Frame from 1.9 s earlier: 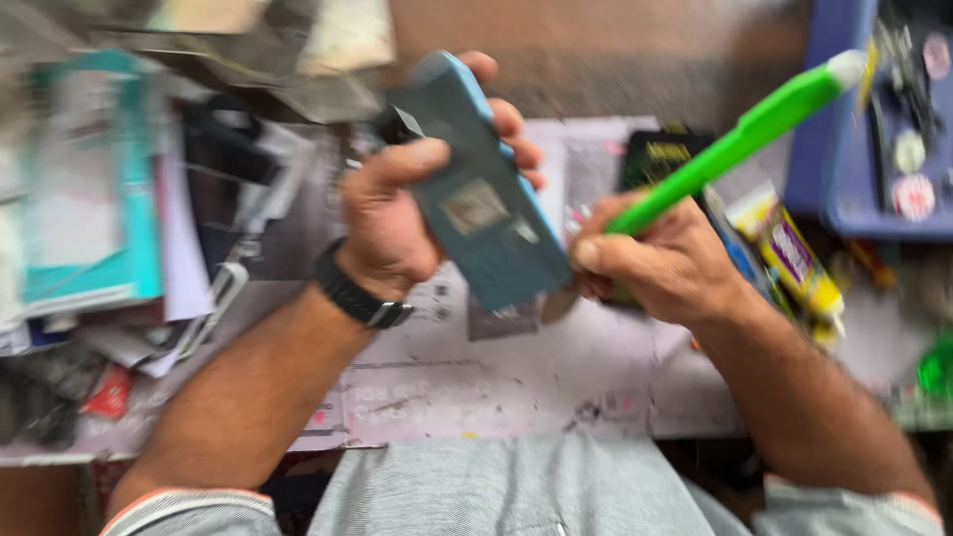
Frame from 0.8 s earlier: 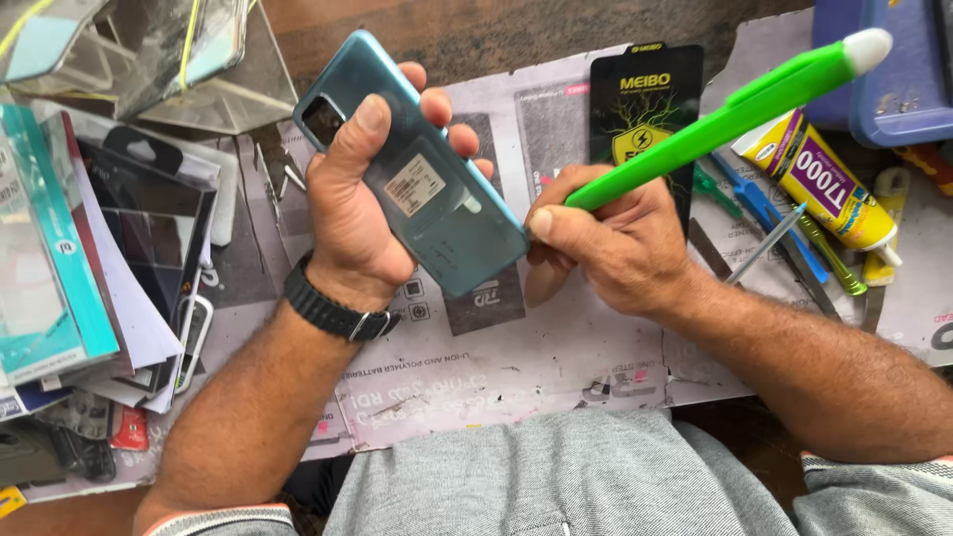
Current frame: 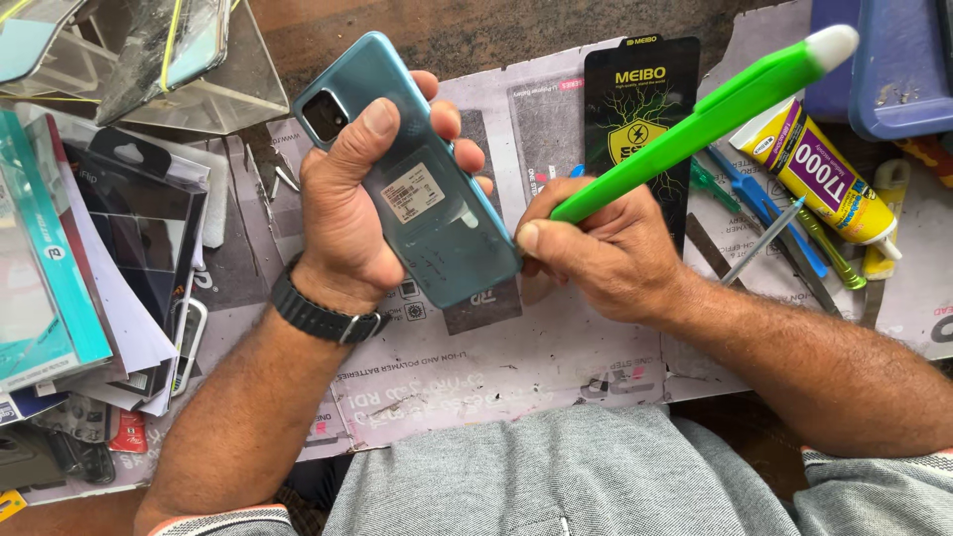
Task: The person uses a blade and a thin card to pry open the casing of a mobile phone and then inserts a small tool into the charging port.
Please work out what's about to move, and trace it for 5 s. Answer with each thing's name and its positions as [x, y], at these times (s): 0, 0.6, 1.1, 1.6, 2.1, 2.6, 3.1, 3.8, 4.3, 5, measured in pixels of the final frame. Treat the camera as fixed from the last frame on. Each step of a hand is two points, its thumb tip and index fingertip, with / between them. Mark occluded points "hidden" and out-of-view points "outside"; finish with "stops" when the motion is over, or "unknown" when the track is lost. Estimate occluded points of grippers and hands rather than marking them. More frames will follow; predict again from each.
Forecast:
teal smartphone: [407, 171] [416, 188] [423, 193] [404, 199] [458, 391] [420, 199] [401, 172] [415, 184] [422, 191] [422, 195]
green-handled blade knife: [697, 130] [639, 158] [649, 185] [673, 218] [603, 383] [678, 212] [718, 231] [710, 225] [707, 245] [713, 245]
left hand: [380, 109]/[428, 94] [370, 117]/[448, 127] [385, 133]/[467, 138] [359, 143]/[418, 140] [446, 341]/[477, 333] [399, 154]/[453, 135] [350, 113]/[410, 94] [385, 119]/[443, 103] [404, 120]/[463, 114] [391, 133]/[445, 118]
right hand: [528, 236]/[523, 252] [546, 257]/[553, 280] [534, 289]/[533, 300] [532, 268]/[522, 282] [534, 437]/[534, 453] [541, 286]/[540, 305] [547, 243]/[534, 265] [537, 265]/[536, 290] [532, 270]/[534, 291] [538, 258]/[539, 277]

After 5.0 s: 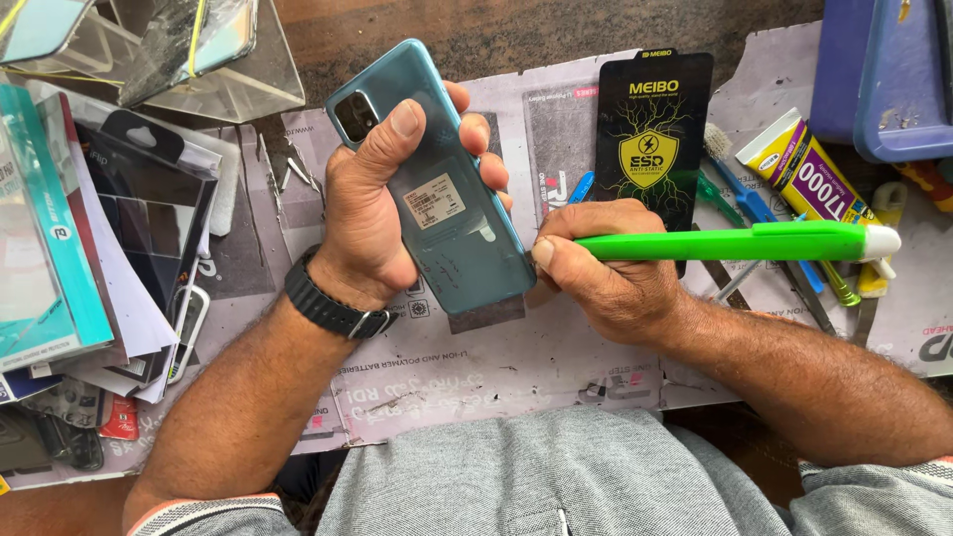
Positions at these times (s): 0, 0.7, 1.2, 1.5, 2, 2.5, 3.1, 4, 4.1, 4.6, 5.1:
teal smartphone: [432, 179] [440, 180] [456, 195] [445, 183] [431, 180] [431, 171] [427, 172] [435, 172] [438, 173] [437, 175] [424, 172]
green-handled blade knife: [727, 244] [735, 241] [707, 236] [734, 223] [708, 208] [712, 217] [716, 222] [728, 221] [727, 221] [722, 225] [715, 212]
left hand: [404, 112]/[459, 100] [416, 120]/[473, 111] [456, 124]/[515, 131] [421, 118]/[479, 117] [385, 102]/[469, 104] [377, 99]/[453, 88] [349, 108]/[436, 84] [371, 105]/[454, 89] [374, 105]/[461, 93] [376, 108]/[462, 99] [346, 118]/[456, 110]
right hand: [546, 249]/[546, 268] [556, 250]/[553, 271] [535, 283]/[540, 293] [550, 243]/[553, 269] [549, 260]/[547, 263] [551, 232]/[538, 245] [561, 217]/[549, 226] [559, 229]/[543, 245] [552, 230]/[540, 240] [552, 238]/[542, 248] [572, 238]/[545, 226]

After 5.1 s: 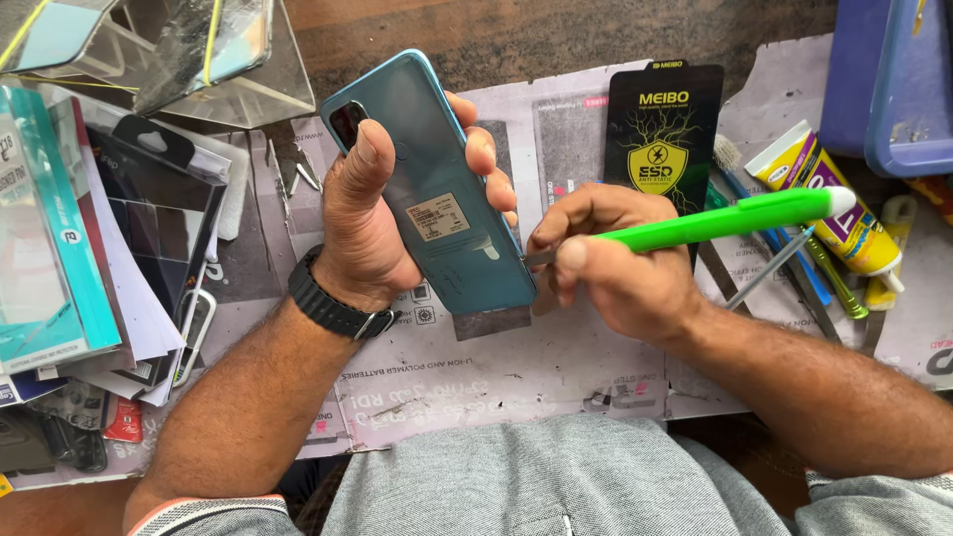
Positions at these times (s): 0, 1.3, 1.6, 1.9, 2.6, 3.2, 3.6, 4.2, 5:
teal smartphone: [429, 186] [428, 196] [415, 173] [419, 179] [437, 186] [447, 190] [445, 172] [446, 181] [447, 184]
green-handled blade knife: [707, 225] [675, 235] [674, 197] [693, 215] [714, 238] [706, 227] [727, 224] [727, 227] [732, 216]
left hand: [356, 135]/[459, 127] [381, 170]/[479, 135] [332, 122]/[446, 106] [323, 103]/[449, 105] [424, 119]/[486, 121] [449, 120]/[506, 125] [406, 97]/[469, 102] [394, 109]/[466, 104] [400, 108]/[477, 110]
right hand: [571, 250]/[545, 239] [569, 205]/[588, 215] [548, 333]/[578, 321] [577, 236]/[566, 242] [553, 265]/[550, 271] [545, 266]/[544, 280] [568, 227]/[555, 243] [565, 227]/[552, 245] [562, 236]/[551, 252]

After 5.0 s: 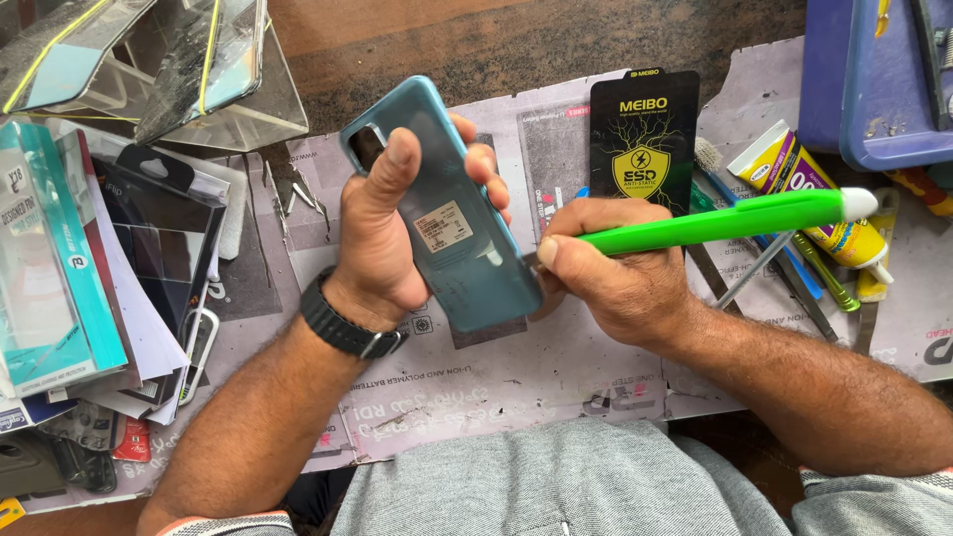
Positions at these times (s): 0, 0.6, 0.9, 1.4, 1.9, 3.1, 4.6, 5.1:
teal smartphone: [441, 205] [442, 205] [446, 214] [441, 211] [443, 217] [416, 159] [411, 174] [414, 180]
green-handled blade knife: [715, 225] [716, 217] [686, 213] [701, 220] [675, 213] [589, 299] stops
black MEIBO card: [640, 171] [640, 171] [640, 171] [640, 171] [640, 171] [640, 171] [599, 244] [579, 247]
left hand: [393, 138]/[467, 135] [386, 150]/[461, 135] [418, 143]/[490, 150] [392, 146]/[465, 142] [424, 154]/[491, 155] [277, 101]/[426, 90] [270, 120]/[424, 108] [290, 129]/[442, 110]
right hand: [553, 249]/[544, 265] [557, 241]/[548, 256] [543, 268]/[540, 288] [550, 249]/[544, 267] [541, 270]/[542, 291] [607, 326]/[693, 294] [586, 274]/[597, 211] [551, 265]/[545, 226]

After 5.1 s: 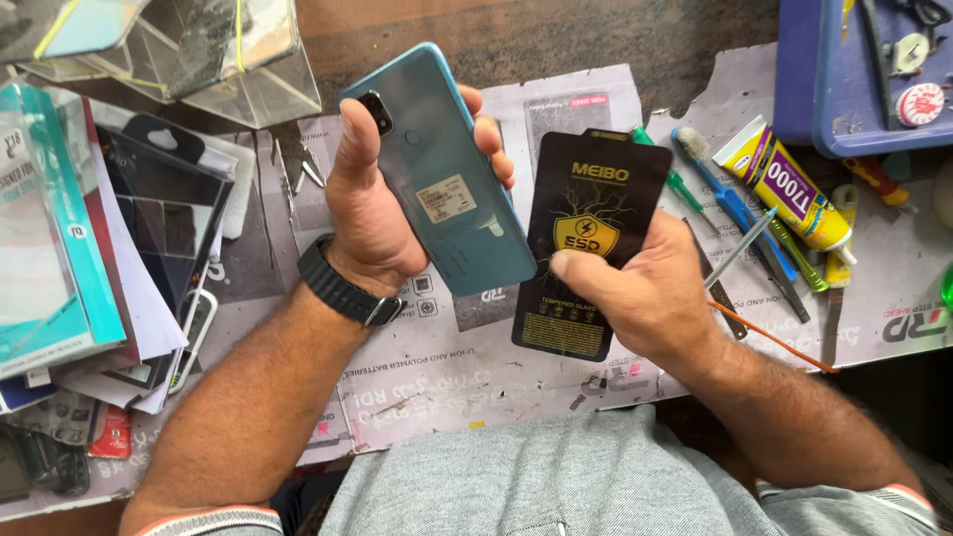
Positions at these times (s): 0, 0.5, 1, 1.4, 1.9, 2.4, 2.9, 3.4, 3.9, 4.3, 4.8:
teal smartphone: [441, 173] [430, 164] [441, 165] [456, 180] [450, 184] [455, 180] [466, 184] [515, 247] [537, 218] [465, 148] [470, 132]
black MEIBO card: [585, 243] [570, 218] [571, 222] [584, 222] [627, 231] [609, 247] [597, 238] [623, 295] [647, 260] [593, 202] [596, 205]
left hand: [337, 115]/[465, 114] [379, 90]/[452, 92] [419, 101]/[465, 90] [453, 122]/[487, 118] [412, 114]/[468, 111] [411, 110]/[469, 108] [446, 123]/[484, 113] [522, 199]/[548, 192] [555, 181]/[577, 181] [485, 117]/[489, 85] [493, 108]/[491, 78]
right hand: [560, 259]/[553, 225] [539, 221]/[530, 205] [545, 213]/[534, 201] [554, 201]/[544, 177] [592, 229]/[588, 202] [578, 242]/[573, 215] [577, 226]/[563, 212] [602, 281]/[601, 263] [621, 243]/[622, 226] [561, 196]/[558, 174] [562, 207]/[557, 193]

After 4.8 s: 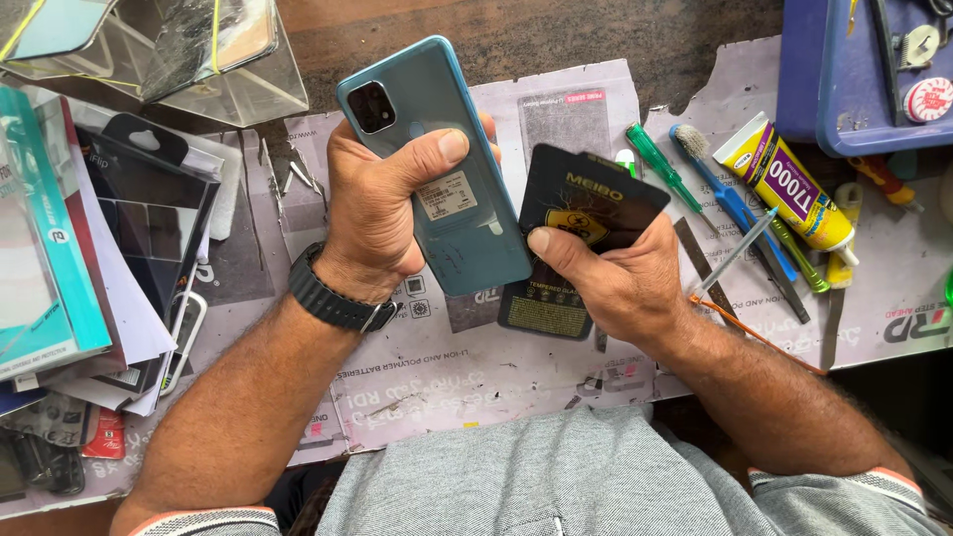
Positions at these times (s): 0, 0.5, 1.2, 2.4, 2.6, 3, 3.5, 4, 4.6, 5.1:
teal smartphone: [436, 170] [444, 173] [439, 161] [438, 169] [448, 178] [440, 168] [441, 158] [504, 249] [482, 203] [476, 149]
black MEIBO card: [573, 238] [581, 231] [569, 233] [567, 236] [596, 209] [572, 224] [583, 201] [640, 162] [627, 144] [649, 110]
left hand: [459, 145]/[457, 113] [467, 147]/[465, 118] [453, 129]/[451, 103] [458, 138]/[452, 116] [467, 147]/[462, 119] [451, 129]/[445, 110] [435, 113]/[431, 95] [468, 256]/[495, 209] [447, 189]/[456, 155] [368, 112]/[454, 68]
right hand: [538, 240]/[534, 224] [546, 228]/[536, 213] [547, 227]/[537, 214] [545, 225]/[531, 214] [566, 199]/[557, 186] [555, 219]/[538, 213] [552, 208]/[550, 183] [617, 206]/[617, 128] [615, 155]/[611, 97] [614, 171]/[632, 49]

